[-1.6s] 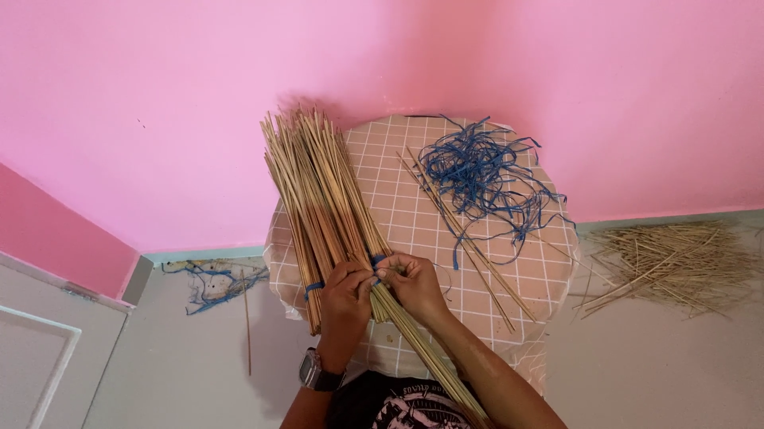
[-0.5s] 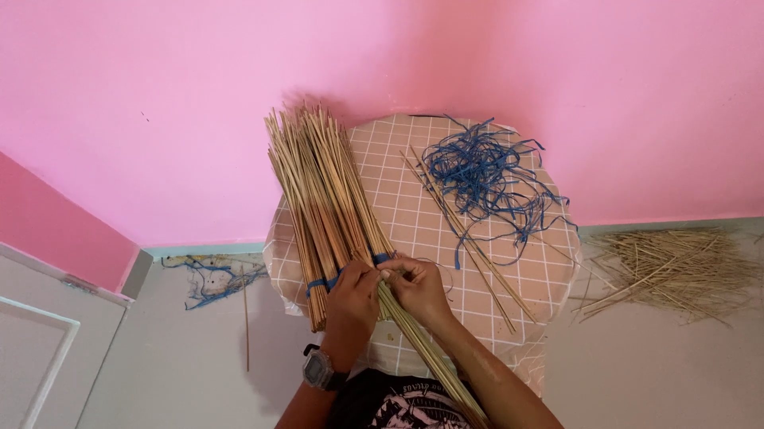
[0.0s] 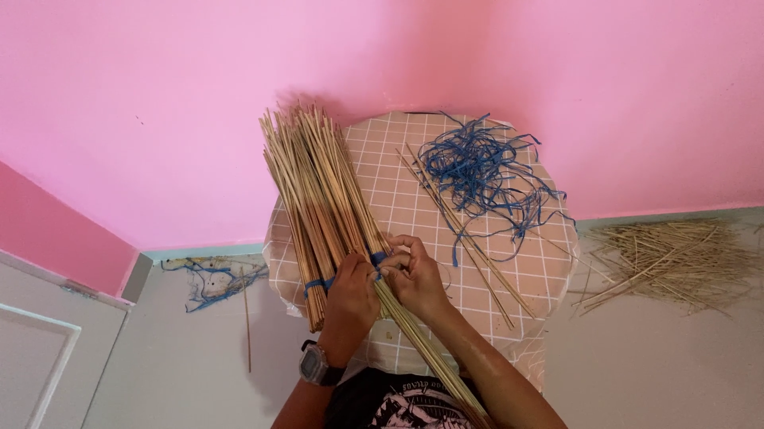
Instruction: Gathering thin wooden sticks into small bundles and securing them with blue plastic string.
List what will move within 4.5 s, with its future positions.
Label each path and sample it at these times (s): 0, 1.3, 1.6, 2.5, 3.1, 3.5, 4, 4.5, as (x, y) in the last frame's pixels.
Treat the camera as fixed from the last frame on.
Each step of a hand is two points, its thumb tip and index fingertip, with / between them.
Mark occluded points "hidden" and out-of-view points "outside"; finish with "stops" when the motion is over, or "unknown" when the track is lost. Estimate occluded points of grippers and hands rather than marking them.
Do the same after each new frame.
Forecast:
left hand: (373, 280)/(375, 271) (361, 262)/(382, 257) (361, 264)/(381, 255) (378, 272)/(379, 270) (371, 275)/(373, 271) (378, 271)/(377, 275) (369, 271)/(369, 275) (372, 270)/(370, 277)
right hand: (385, 273)/(390, 244) (382, 267)/(394, 255) (383, 268)/(394, 252) (379, 274)/(381, 248) (378, 271)/(385, 247) (379, 267)/(389, 245) (393, 260)/(382, 268) (385, 279)/(385, 252)

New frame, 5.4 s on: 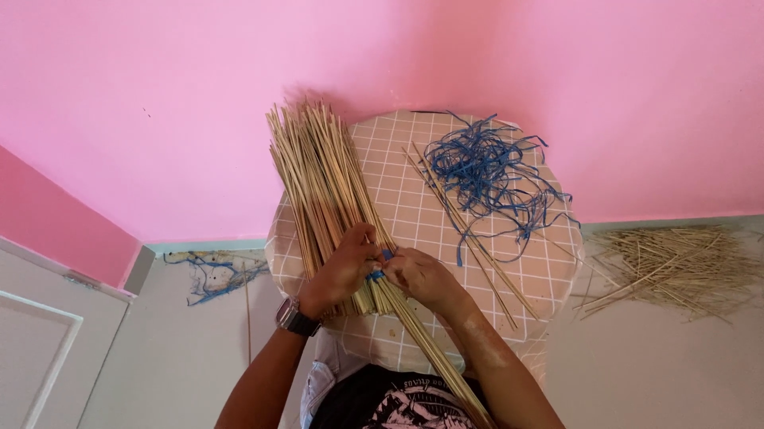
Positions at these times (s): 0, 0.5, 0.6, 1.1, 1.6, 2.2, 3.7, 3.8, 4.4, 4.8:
left hand: (376, 268)/(378, 268) (381, 258)/(391, 242) (378, 258)/(393, 234) (379, 260)/(383, 257) (385, 262)/(381, 266) (369, 265)/(377, 264) (384, 258)/(385, 259) (383, 258)/(384, 259) (378, 263)/(378, 264) (376, 263)/(376, 259)
right hand: (400, 273)/(391, 279) (390, 276)/(388, 264) (392, 275)/(393, 256) (387, 270)/(402, 247) (385, 270)/(402, 239) (387, 272)/(382, 256) (392, 274)/(395, 276) (390, 271)/(400, 274) (389, 268)/(406, 251) (389, 269)/(405, 253)

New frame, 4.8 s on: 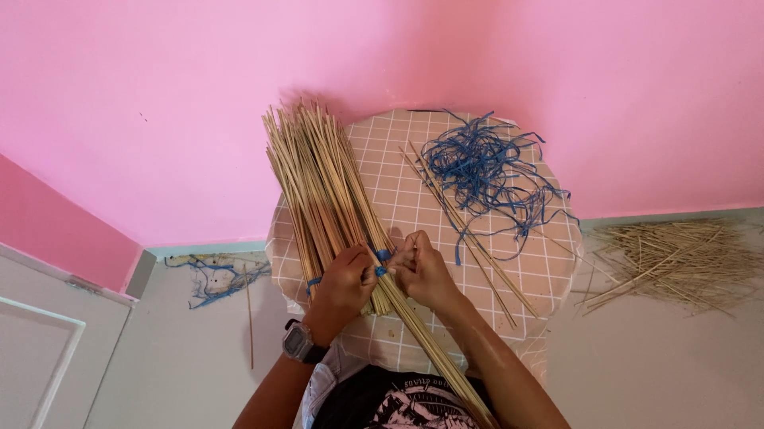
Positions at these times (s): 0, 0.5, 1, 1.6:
small bundle of thin wooden sticks: (436, 353) (414, 312) (442, 302) (545, 145)
blue plastic string tie: (380, 272) (387, 275) (343, 281) (425, 276)
left hand: (376, 264)/(376, 261) (342, 276)/(348, 243) (344, 290)/(346, 270) (421, 279)/(436, 268)
right hand: (390, 270)/(405, 254) (425, 340)/(412, 310) (549, 331)/(539, 320) (496, 169)/(495, 155)

